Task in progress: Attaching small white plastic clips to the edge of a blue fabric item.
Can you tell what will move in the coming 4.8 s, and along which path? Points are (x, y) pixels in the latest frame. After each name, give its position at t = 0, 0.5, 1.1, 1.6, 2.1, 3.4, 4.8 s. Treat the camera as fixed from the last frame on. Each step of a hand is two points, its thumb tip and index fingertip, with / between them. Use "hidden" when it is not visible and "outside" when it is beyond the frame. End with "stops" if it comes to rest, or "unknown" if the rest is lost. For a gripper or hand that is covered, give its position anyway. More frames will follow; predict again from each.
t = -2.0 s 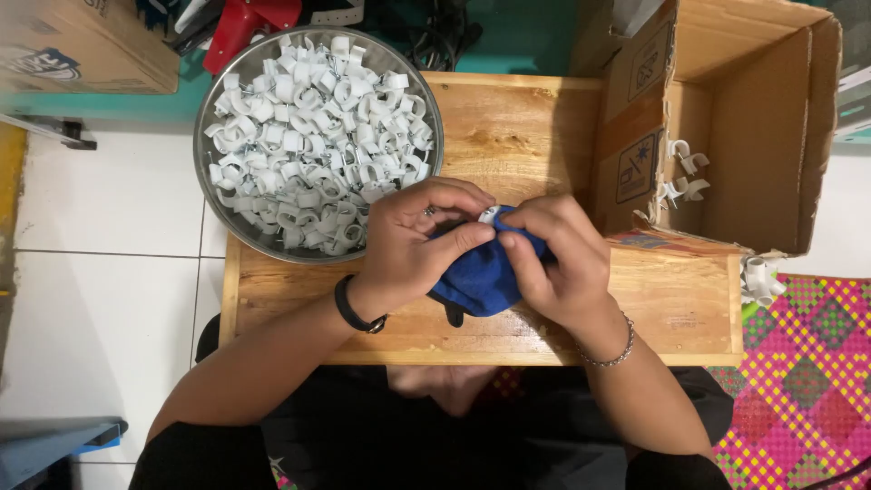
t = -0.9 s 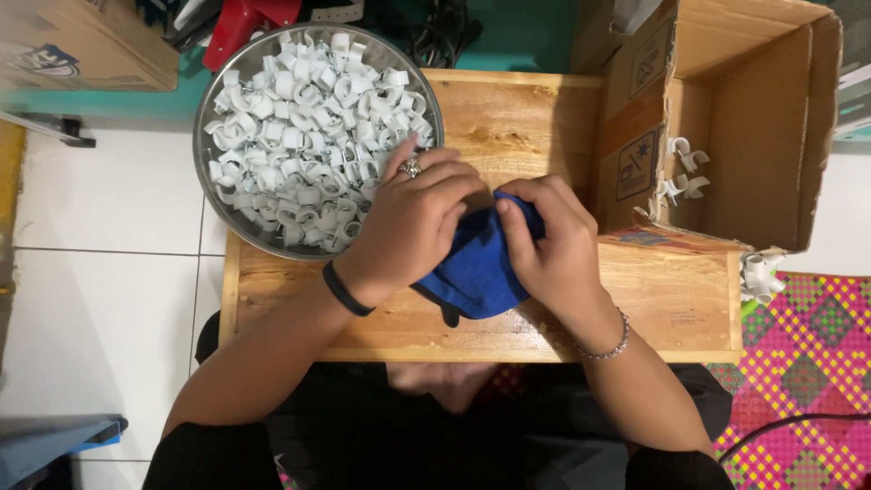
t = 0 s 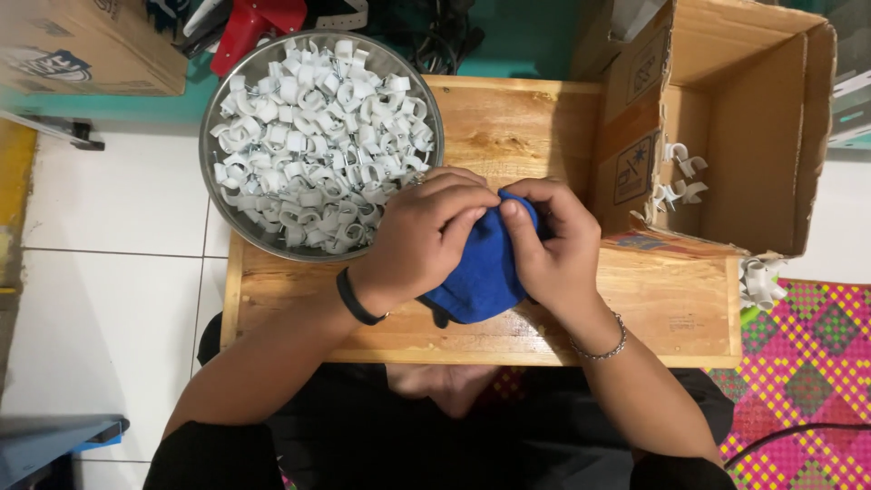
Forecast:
left hand: (484, 201)/(500, 198) (491, 217)/(487, 185) (497, 225)/(490, 188) (490, 212)/(489, 181) (490, 212)/(490, 179) (487, 211)/(490, 188) (494, 217)/(502, 209)
right hand: (510, 201)/(508, 192) (506, 225)/(509, 213) (506, 224)/(509, 214) (504, 217)/(506, 209) (492, 233)/(498, 224) (512, 214)/(521, 208) (519, 211)/(521, 207)

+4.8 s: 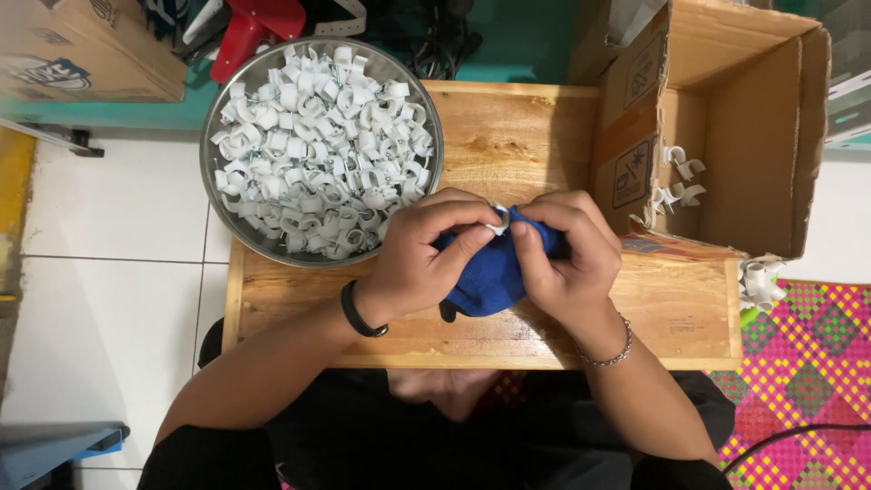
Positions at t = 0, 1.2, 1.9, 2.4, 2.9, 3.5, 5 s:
blue fabric cloth: (491, 271) (697, 258) (548, 310) (405, 272) (407, 266) (484, 265) (488, 278)
white plastic nail clip: (498, 222) (729, 182) hidden hidden hidden hidden hidden
white plastic nail clip: hidden hidden hidden hidden (372, 187) (487, 195) (515, 193)
left hand: (494, 222)/(501, 214) (713, 192)/(728, 173) (416, 186)/(433, 168) (359, 198)/(349, 158) (367, 182)/(377, 171) (476, 188)/(489, 175) (512, 210)/(511, 179)
right hand: (518, 215)/(520, 212) (755, 187)/(755, 172) (548, 233)/(547, 220) (381, 185)/(377, 176) (390, 177)/(383, 170) (509, 200)/(522, 189) (524, 204)/(540, 198)

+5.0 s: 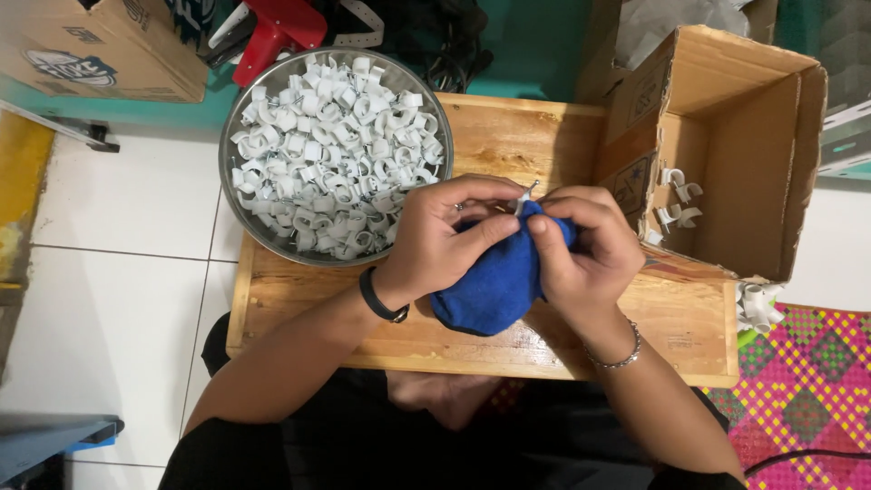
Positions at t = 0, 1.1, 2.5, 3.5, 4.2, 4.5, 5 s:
blue fabric cloth: (494, 282) (490, 259) (492, 257) (491, 258) (494, 261) (496, 270) (501, 264)
white plastic nail clip: (524, 201) (505, 189) (510, 196) (512, 187) (511, 196) (516, 213) (516, 206)
left hand: (520, 218)/(520, 188) (512, 209)/(501, 174) (516, 215)/(507, 181) (517, 207)/(506, 172) (514, 209)/(506, 180) (517, 221)/(519, 192) (512, 208)/(523, 186)
right hand: (532, 212)/(547, 207) (524, 213)/(523, 198) (524, 212)/(534, 196) (528, 214)/(526, 201) (528, 221)/(529, 209) (540, 212)/(534, 201) (539, 210)/(537, 199)

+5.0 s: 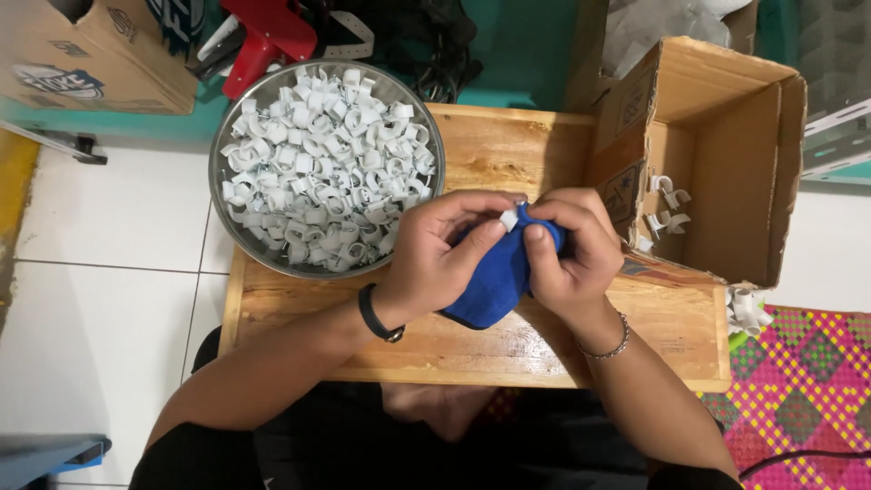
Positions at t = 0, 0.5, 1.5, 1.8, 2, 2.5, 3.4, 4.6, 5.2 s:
blue fabric cloth: (495, 275) (486, 277) (486, 281) (482, 281) (476, 284) (476, 281) (479, 275) (477, 266) (483, 257)
white plastic nail clip: (509, 218) (494, 220) (498, 222) (488, 220) (482, 215) (486, 227) (489, 227) (499, 219) (491, 223)
left hand: (505, 219)/(516, 198) (489, 224)/(497, 201) (494, 230)/(494, 197) (497, 232)/(492, 198) (492, 231)/(480, 196) (488, 219)/(487, 208) (489, 225)/(487, 211) (488, 231)/(489, 200) (487, 223)/(491, 205)
right hand: (532, 221)/(530, 209) (517, 214)/(515, 210) (518, 224)/(515, 211) (512, 227)/(511, 215) (504, 240)/(503, 226) (503, 235)/(505, 222) (502, 235)/(507, 224) (501, 240)/(495, 233) (505, 228)/(499, 220)

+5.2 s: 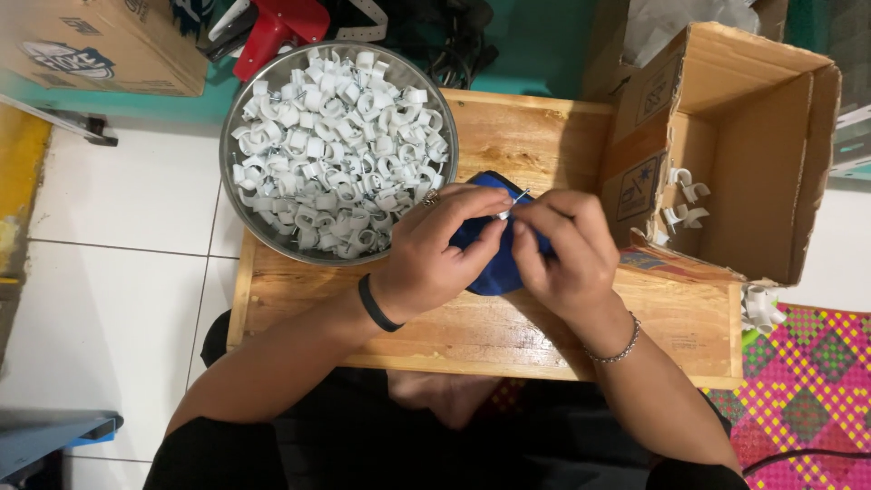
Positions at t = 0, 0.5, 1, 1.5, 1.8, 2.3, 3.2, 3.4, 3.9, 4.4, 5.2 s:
blue fabric cloth: (497, 246) (499, 242) (495, 247) (503, 250) (498, 254) (496, 263) (500, 269) (490, 262) (496, 265) (491, 264) (486, 258)
white plastic nail clip: (506, 211) (506, 217) (515, 206) (507, 207) (504, 212) (508, 232) (513, 219) (503, 197) (512, 204) (509, 200) (505, 199)
left hand: (502, 211)/(508, 193) (504, 215)/(511, 205) (497, 213)/(503, 192) (501, 213)/(496, 186) (499, 214)/(489, 183) (509, 222)/(512, 210) (519, 236)/(514, 209) (504, 212)/(500, 186) (515, 224)/(508, 196) (510, 215)/(502, 189) (501, 200)/(496, 191)
right hand: (520, 217)/(514, 208) (532, 205)/(530, 197) (507, 229)/(511, 222) (530, 209)/(528, 203) (529, 214)/(530, 206) (525, 220)/(534, 212) (529, 218)/(538, 207) (514, 233)/(509, 210) (528, 226)/(527, 211) (522, 226)/(520, 213) (516, 228)/(508, 216)

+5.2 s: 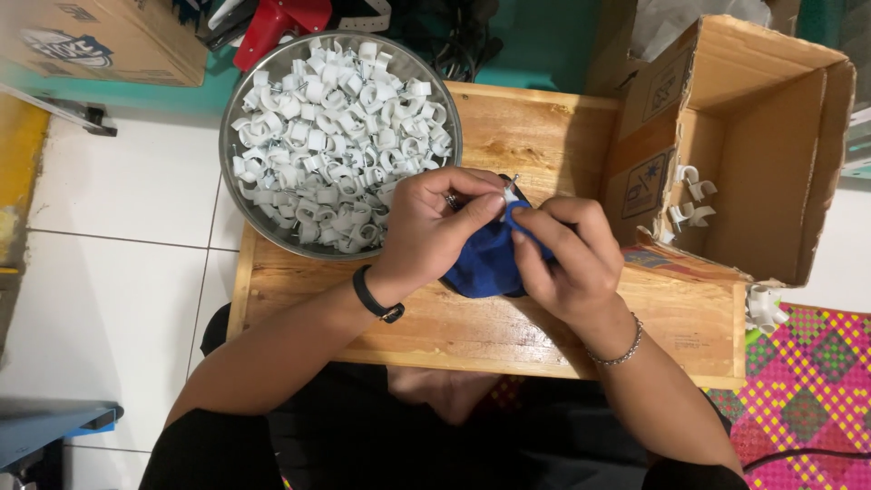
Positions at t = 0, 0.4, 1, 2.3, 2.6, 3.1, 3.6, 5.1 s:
left hand: (506, 195)/(501, 186) (504, 193)/(499, 186) (504, 196)/(503, 189) (516, 217)/(514, 192) (516, 215)/(514, 192) (516, 212)/(513, 182) (516, 208)/(513, 182) (509, 206)/(516, 184)
right hand: (521, 224)/(513, 211) (514, 228)/(506, 219) (520, 231)/(515, 218) (540, 210)/(537, 202) stops

